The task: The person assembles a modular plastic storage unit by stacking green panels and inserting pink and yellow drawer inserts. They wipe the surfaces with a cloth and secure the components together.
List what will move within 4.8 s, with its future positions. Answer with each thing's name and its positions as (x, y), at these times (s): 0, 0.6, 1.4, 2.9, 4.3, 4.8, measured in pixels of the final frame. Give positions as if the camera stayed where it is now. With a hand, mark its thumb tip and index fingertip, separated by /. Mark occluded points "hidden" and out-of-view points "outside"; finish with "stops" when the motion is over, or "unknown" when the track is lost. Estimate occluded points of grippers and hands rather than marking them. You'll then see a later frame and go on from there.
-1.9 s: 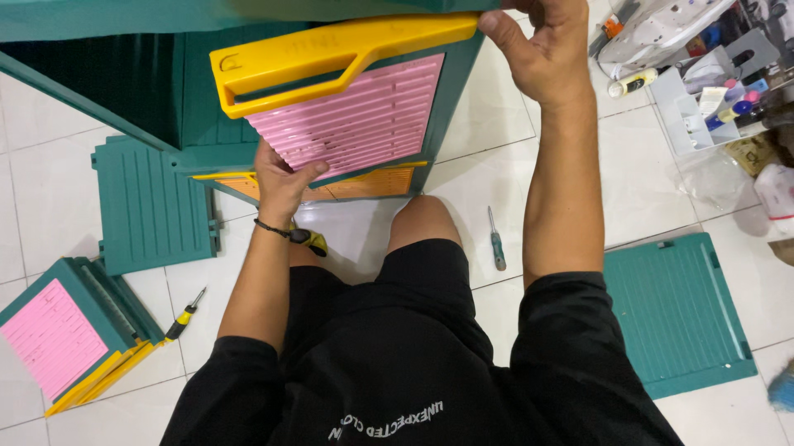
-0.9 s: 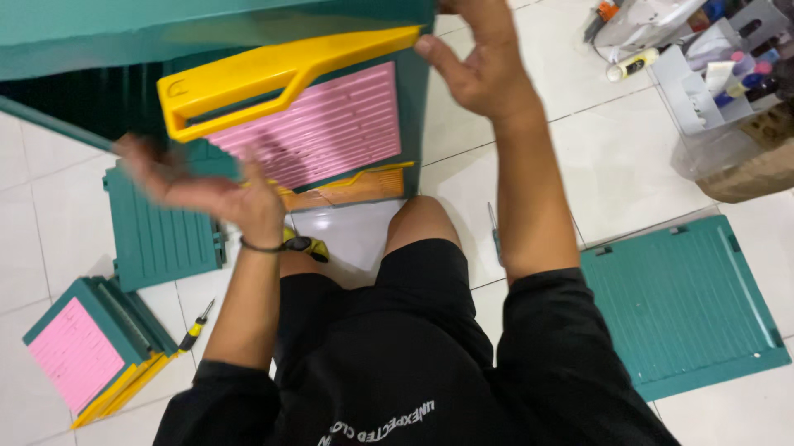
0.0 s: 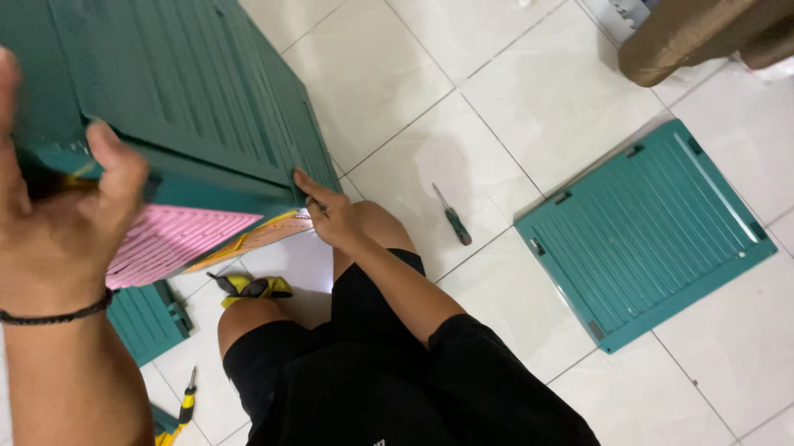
pink ribbed door with teal frame and yellow handle: (174, 240) (174, 240) (174, 240) (174, 240) (174, 240) (35, 215)
left hand: (83, 156)/(14, 98) (108, 170)/(34, 110) (100, 156)/(72, 114) (37, 60)/outside outside unknown
right hand: (315, 204)/(297, 179) (315, 215)/(291, 200) (107, 66)/(82, 92) outside/(32, 83) outside (20, 181)/(5, 151)

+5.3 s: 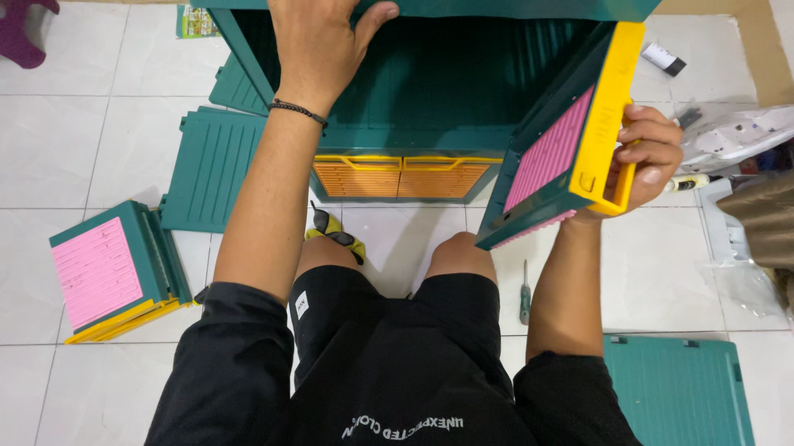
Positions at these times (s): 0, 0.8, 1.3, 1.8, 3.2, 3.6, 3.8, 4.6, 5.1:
pink ribbed door with teal frame and yellow handle: (556, 155) (554, 143) (494, 95) (626, 31) stops
pink ribbed door with teal frame and yellow handle: (99, 273) (99, 273) (99, 273) (99, 273) (66, 307) (58, 314) (61, 311) (137, 312) (171, 307)
yellow and black cloth: (335, 234) (335, 234) (335, 234) (335, 234) (335, 234) (335, 234) (335, 234) (335, 234) (321, 244)
left hand: (389, 14)/outside (381, 23)/outside (386, 15)/outside (245, 48)/(226, 40) (90, 329)/(103, 338) (83, 334)/(103, 336) (73, 337)/(87, 336) (150, 427)/(127, 404) (173, 415)/(154, 396)
right hand: (595, 146)/(617, 153) (562, 168)/(589, 144) (477, 84)/(489, 52) (455, 142)/(495, 106) (430, 205)/(466, 198) (437, 219)/(456, 216) (436, 226)/(445, 224) (378, 253)/(375, 248) (311, 270)/(314, 263)

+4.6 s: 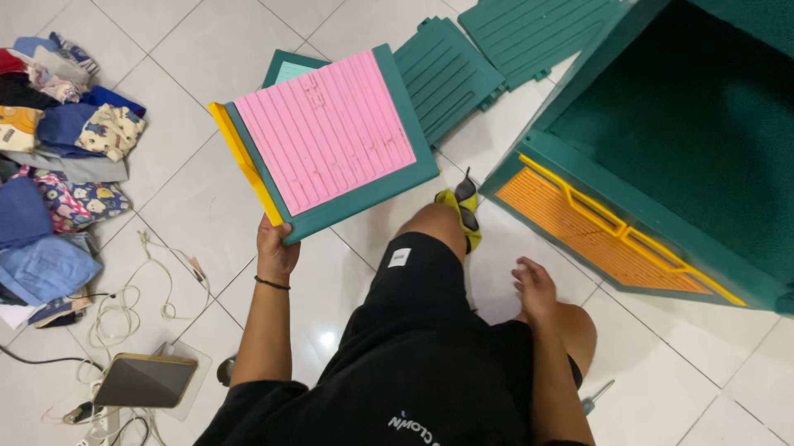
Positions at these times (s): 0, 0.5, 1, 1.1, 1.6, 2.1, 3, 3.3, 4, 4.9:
pink ribbed door with teal frame and yellow handle: (326, 139) (350, 151) (371, 177) (391, 185) (647, 232) (686, 203) (714, 195) (714, 194) (717, 192) (718, 229)
yellow and black cloth: (463, 208) (461, 208) (489, 242) (510, 247) (690, 369) (668, 366) (631, 270) (651, 248) (637, 212) (593, 286)
left hand: (288, 226)/(288, 198) (308, 235)/(307, 211) (316, 241)/(318, 216) (325, 242)/(333, 217) (522, 235)/(535, 224) (567, 189)/(560, 177) (695, 216)/(715, 189) (695, 210)/(714, 188) (696, 208)/(713, 186) (677, 236)/(704, 206)
right hand: (522, 268)/(520, 260) (452, 224)/(457, 220) (502, 227)/(510, 214) (534, 243)/(539, 232) (755, 415)/(769, 415) (772, 408)/(786, 418) (697, 264)/(701, 253) (707, 244)/(713, 232) (734, 188)/(756, 178) (649, 302)/(677, 290)

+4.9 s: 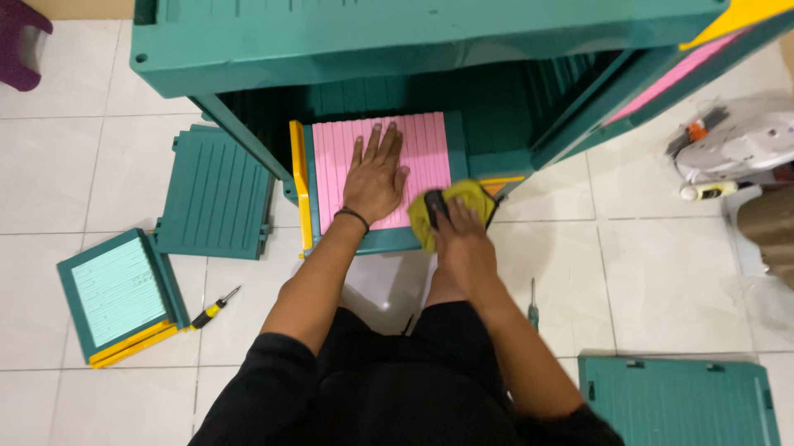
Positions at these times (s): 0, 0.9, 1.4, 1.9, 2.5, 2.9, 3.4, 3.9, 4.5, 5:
yellow and black cloth: (449, 208) (448, 197) (436, 132) (456, 225) (449, 190) (458, 221) (466, 235) (463, 227) (467, 225) (463, 212)
right hand: (434, 231)/(438, 206) (432, 216)/(432, 190) (425, 155)/(428, 151) (442, 246)/(440, 223) (445, 190)/(451, 174) (464, 214)/(460, 203) (477, 203)/(473, 193) (446, 185)/(455, 180) (445, 183)/(454, 182) (442, 161)/(450, 157)

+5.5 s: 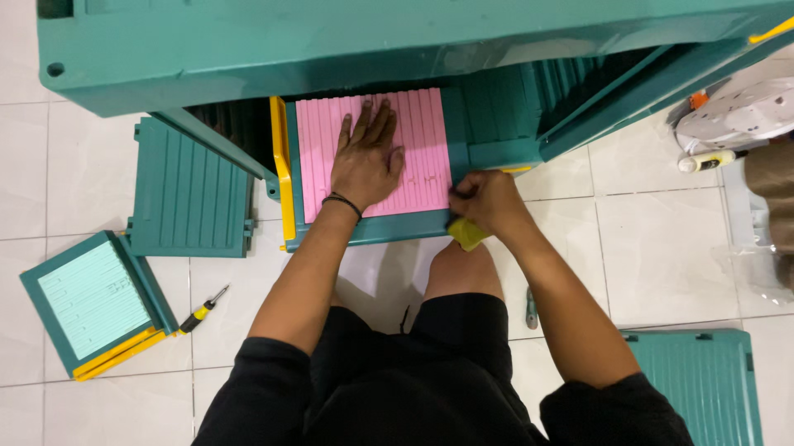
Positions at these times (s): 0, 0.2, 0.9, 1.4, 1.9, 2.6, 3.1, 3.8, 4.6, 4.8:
yellow and black cloth: (466, 229) (467, 201) (459, 235) (464, 236) (450, 198) (432, 169) (442, 197) (472, 152) (487, 174) (487, 161)
right hand: (451, 196)/(460, 193) (443, 148)/(449, 139) (455, 184)/(454, 175) (459, 215)/(455, 205) (452, 196)/(451, 197) (441, 157)/(445, 162) (451, 186)/(455, 190) (430, 116)/(437, 113) (415, 142)/(423, 118) (408, 130)/(417, 96)

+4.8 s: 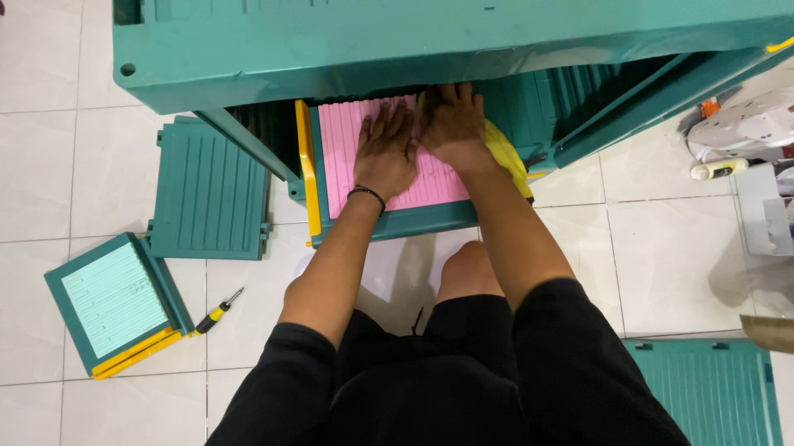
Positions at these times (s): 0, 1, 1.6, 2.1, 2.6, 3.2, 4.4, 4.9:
pink ribbed door with teal frame and yellow handle: (390, 161) (391, 155) (391, 154) (391, 150) (393, 147) (383, 148) (370, 140) (370, 140)
yellow and black cloth: (501, 151) (498, 147) (481, 202) (494, 153) (489, 195) (474, 189) (470, 182) (472, 148)
left hand: (414, 141)/(409, 111) (411, 143)/(409, 102) (408, 138)/(407, 105) (411, 140)/(409, 102) (406, 135)/(406, 92) outside (367, 147)/(365, 113) (367, 145)/(365, 112)
right hand: (423, 120)/(432, 87) (412, 104)/(419, 92) (441, 228)/(437, 194) (411, 133)/(413, 113) (441, 211)/(434, 180) (426, 206)/(420, 184) (391, 137)/(397, 138) (384, 98)/(397, 102)

